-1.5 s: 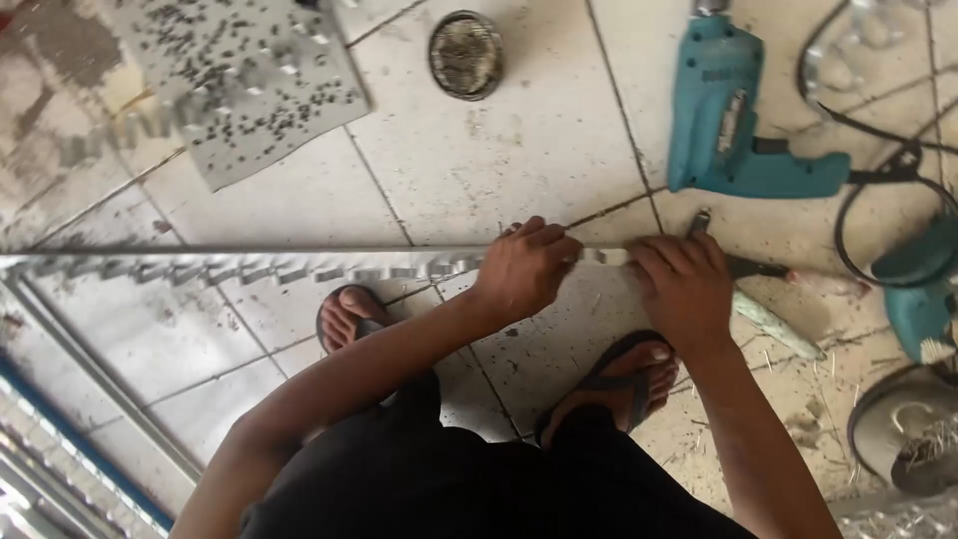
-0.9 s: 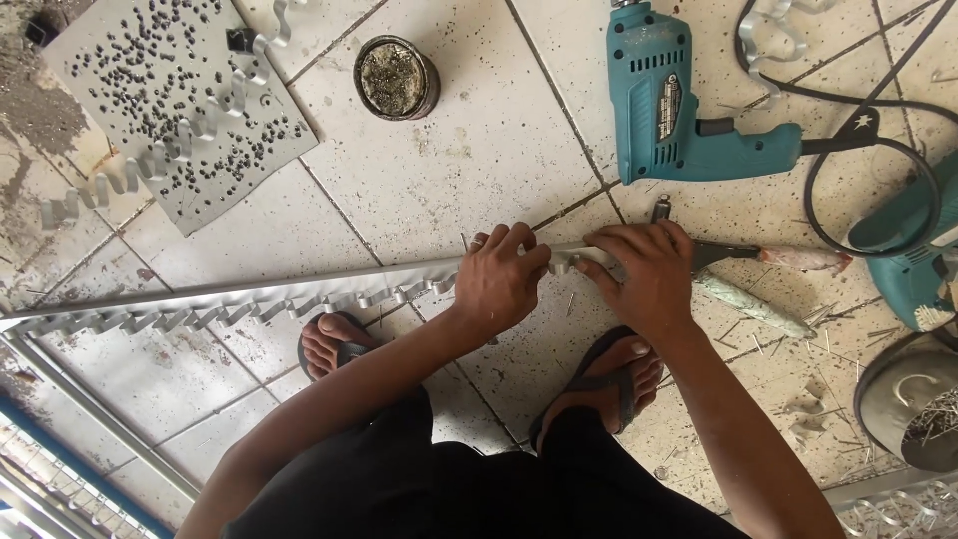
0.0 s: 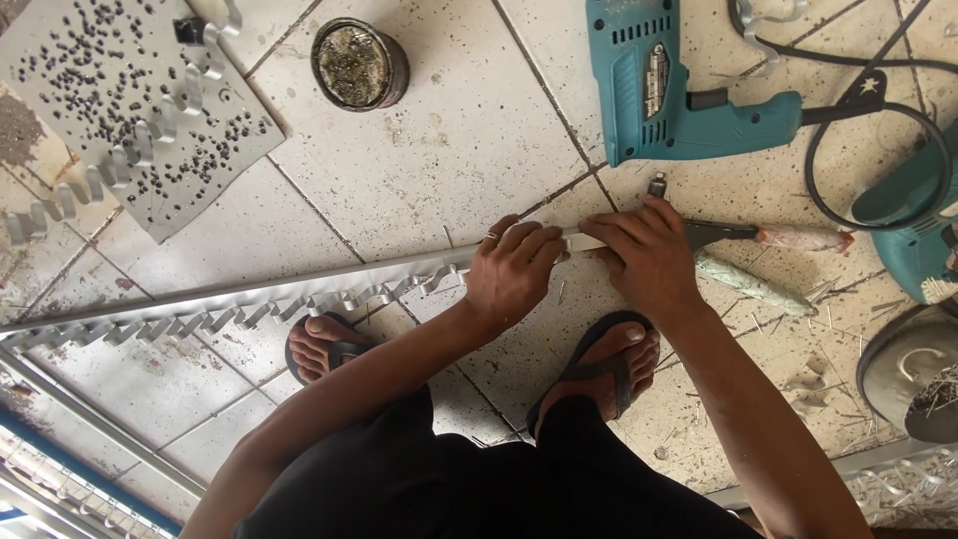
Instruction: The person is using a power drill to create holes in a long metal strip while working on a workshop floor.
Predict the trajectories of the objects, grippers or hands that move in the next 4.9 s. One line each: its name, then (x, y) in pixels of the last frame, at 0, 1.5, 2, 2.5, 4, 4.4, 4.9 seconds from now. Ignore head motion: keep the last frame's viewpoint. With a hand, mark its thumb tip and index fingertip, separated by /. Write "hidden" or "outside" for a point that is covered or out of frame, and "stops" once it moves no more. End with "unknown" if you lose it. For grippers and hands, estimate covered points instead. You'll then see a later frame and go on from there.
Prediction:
teal power drill with drill bit: (659, 97) (923, 158) (705, 379) (701, 369) (654, 358) (673, 116) outside
long aluminium bar: (322, 283) (314, 286) (322, 284) (323, 282) (334, 268) (320, 282) (302, 289)
wavy metal strip: (314, 302) (307, 307) (310, 308) (307, 306) (316, 297) (306, 305) (286, 311)
left hand: (557, 243)/(562, 248) (538, 243)/(554, 251) (540, 246)/(552, 252) (542, 246)/(554, 248) (541, 239)/(551, 247) (534, 245)/(552, 251) (550, 238)/(535, 238)
right hand: (590, 241)/(583, 223) (875, 429)/(875, 459) (714, 475)/(708, 334) (702, 463)/(693, 318) (640, 452)/(630, 308) (618, 197)/(673, 119) (569, 70)/outside

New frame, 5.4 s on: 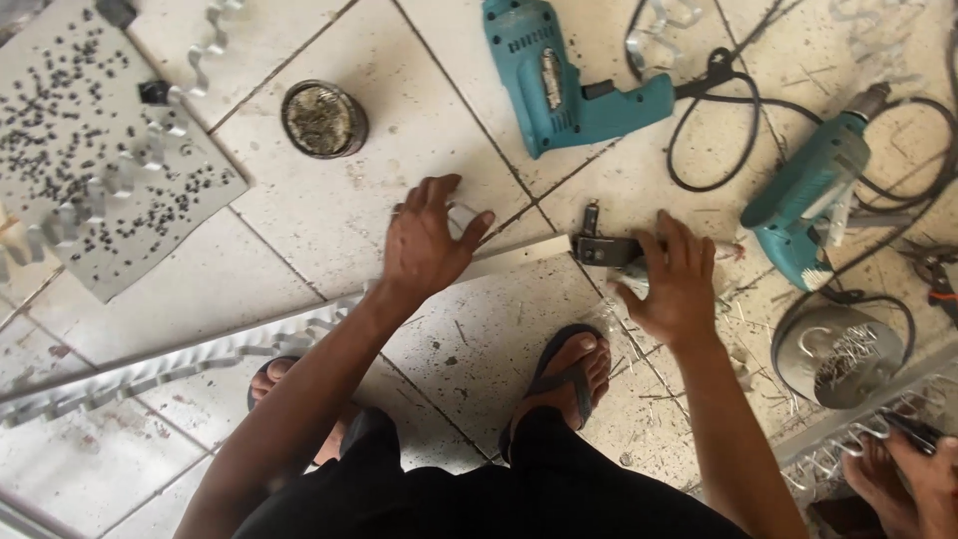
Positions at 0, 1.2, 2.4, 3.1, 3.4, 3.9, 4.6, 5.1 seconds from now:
black hand riveter with wrapped handles: (626, 258) (595, 367) hidden (587, 231) (594, 242) (614, 270) (652, 325) (628, 318)
wavy metal strip: (262, 347) (472, 305) hidden hidden hidden hidden (454, 245) (274, 355)
left hand: (491, 218)/(459, 185) (576, 389)/(579, 343) (701, 292)/(700, 239) (567, 165)/(562, 115) unknown
right hand: (611, 286)/(638, 233) (845, 337)/(852, 340) (663, 377)/(643, 361) unknown

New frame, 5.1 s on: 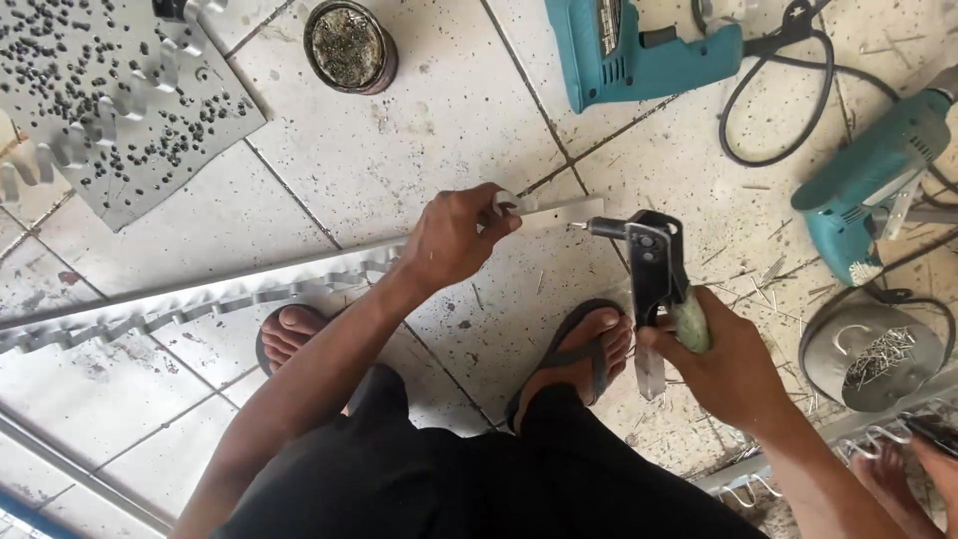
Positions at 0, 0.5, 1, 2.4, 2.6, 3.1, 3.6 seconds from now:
black hand riveter with wrapped handles: (663, 287) (634, 284) (615, 290) (615, 246) (615, 239) (617, 231) (628, 202)
long aluminium bar: (307, 269) (307, 269) (307, 269) (301, 256) (296, 258) (295, 246) (277, 258)
wavy metal strip: (284, 292) (274, 290) (267, 293) (280, 291) (270, 295) (252, 290) (241, 287)
left hand: (515, 219)/(503, 214) (495, 222)/(512, 227) (498, 231)/(517, 231) (516, 245)/(515, 173) (505, 199)/(509, 167) (487, 168)/(497, 162) (488, 169)/(494, 167)
right hand: (644, 334)/(662, 311) (626, 320)/(656, 291) (612, 319)/(641, 294) (638, 262)/(644, 224) (647, 253)/(639, 216) (649, 254)/(643, 214) (629, 240)/(653, 210)

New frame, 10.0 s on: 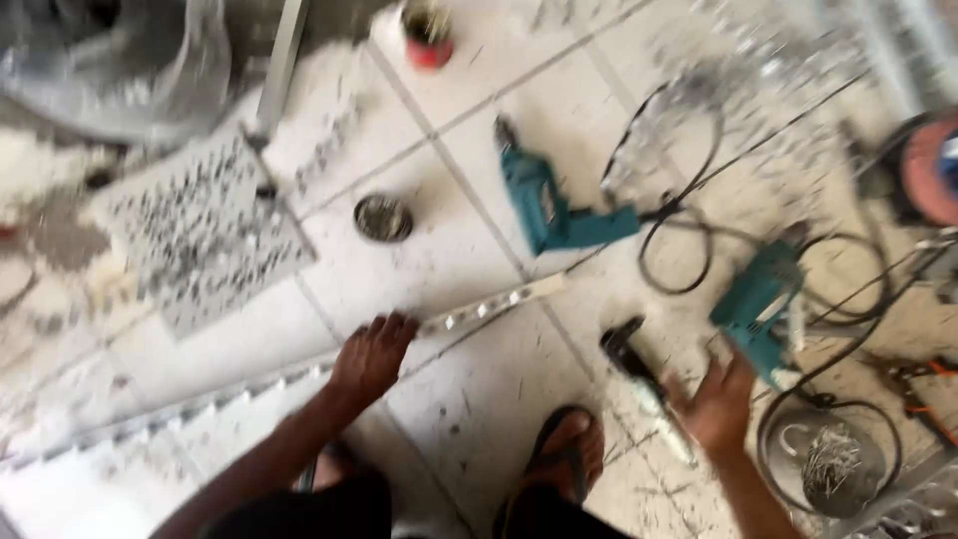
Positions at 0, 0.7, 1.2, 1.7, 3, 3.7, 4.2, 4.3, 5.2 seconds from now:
teal power drill with drill bit: (546, 207) (528, 200) (523, 188) hidden (588, 496) (536, 433) (531, 419) (532, 422) (538, 438)
long aluminium bar: (284, 374) (279, 361) (235, 365) (247, 366) (287, 366) (322, 352) (329, 351) (325, 352) (313, 356)
wavy metal strip: (281, 383) (264, 368) (225, 372) (238, 374) (276, 373) (308, 360) (311, 359) (307, 361) (296, 368)
left hand: (380, 347)/(409, 328) (401, 367)/(410, 348) (433, 361)/(438, 346) (438, 366)/(445, 348) (463, 366)/(466, 354) (472, 364)/(479, 349) (476, 361)/(477, 349) (476, 363)/(478, 349) (467, 361)/(474, 350)
right hand: (666, 372)/(705, 341) (511, 260)/(537, 176) (519, 240)/(549, 159) unknown

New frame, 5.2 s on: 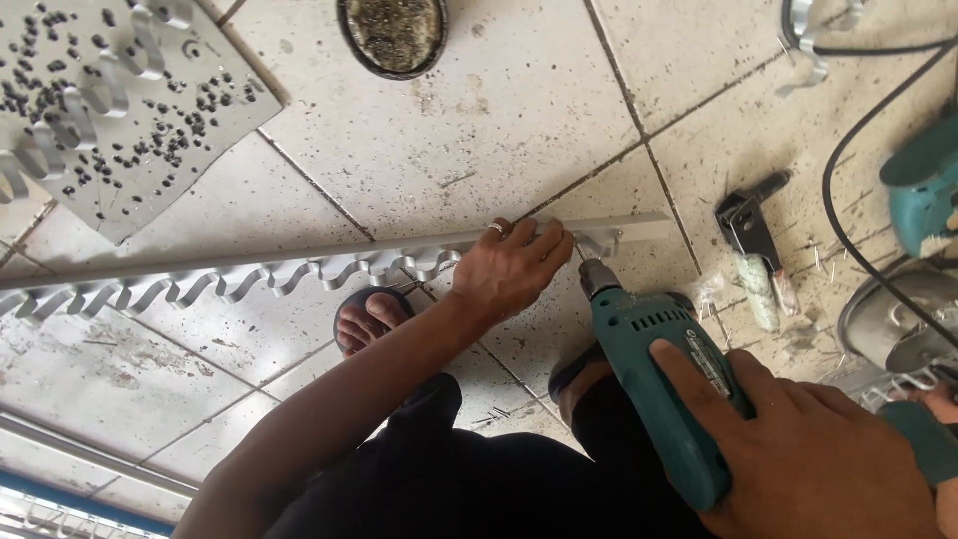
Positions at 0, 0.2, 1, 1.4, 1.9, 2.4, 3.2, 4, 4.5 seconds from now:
teal power drill with drill bit: (681, 389) (677, 383) (683, 437) (666, 447) (638, 413) (634, 402) (609, 383) (664, 423) (623, 416)
long aluminium bar: (332, 255) (334, 254) (339, 255) (334, 259) (325, 257) (324, 257) (303, 258) (302, 259) (289, 262)
wavy metal strip: (314, 274) (315, 274) (317, 274) (317, 275) (309, 275) (307, 275) (289, 277) (288, 277) (278, 281)
left hand: (547, 244)/(560, 233) (547, 252)/(563, 234) (552, 246)/(563, 232) (504, 257)/(522, 240) (501, 264)/(522, 243) (505, 253)/(520, 245) (499, 258)/(518, 245) (491, 260)/(505, 232) (463, 263)/(471, 262)
right hand: (659, 517)/(656, 349) (656, 518)/(654, 343) outside/(683, 411) outside/(658, 411) (640, 506)/(636, 358) (625, 492)/(630, 350) (648, 491)/(580, 350) outside/(659, 398) outside/(613, 387)

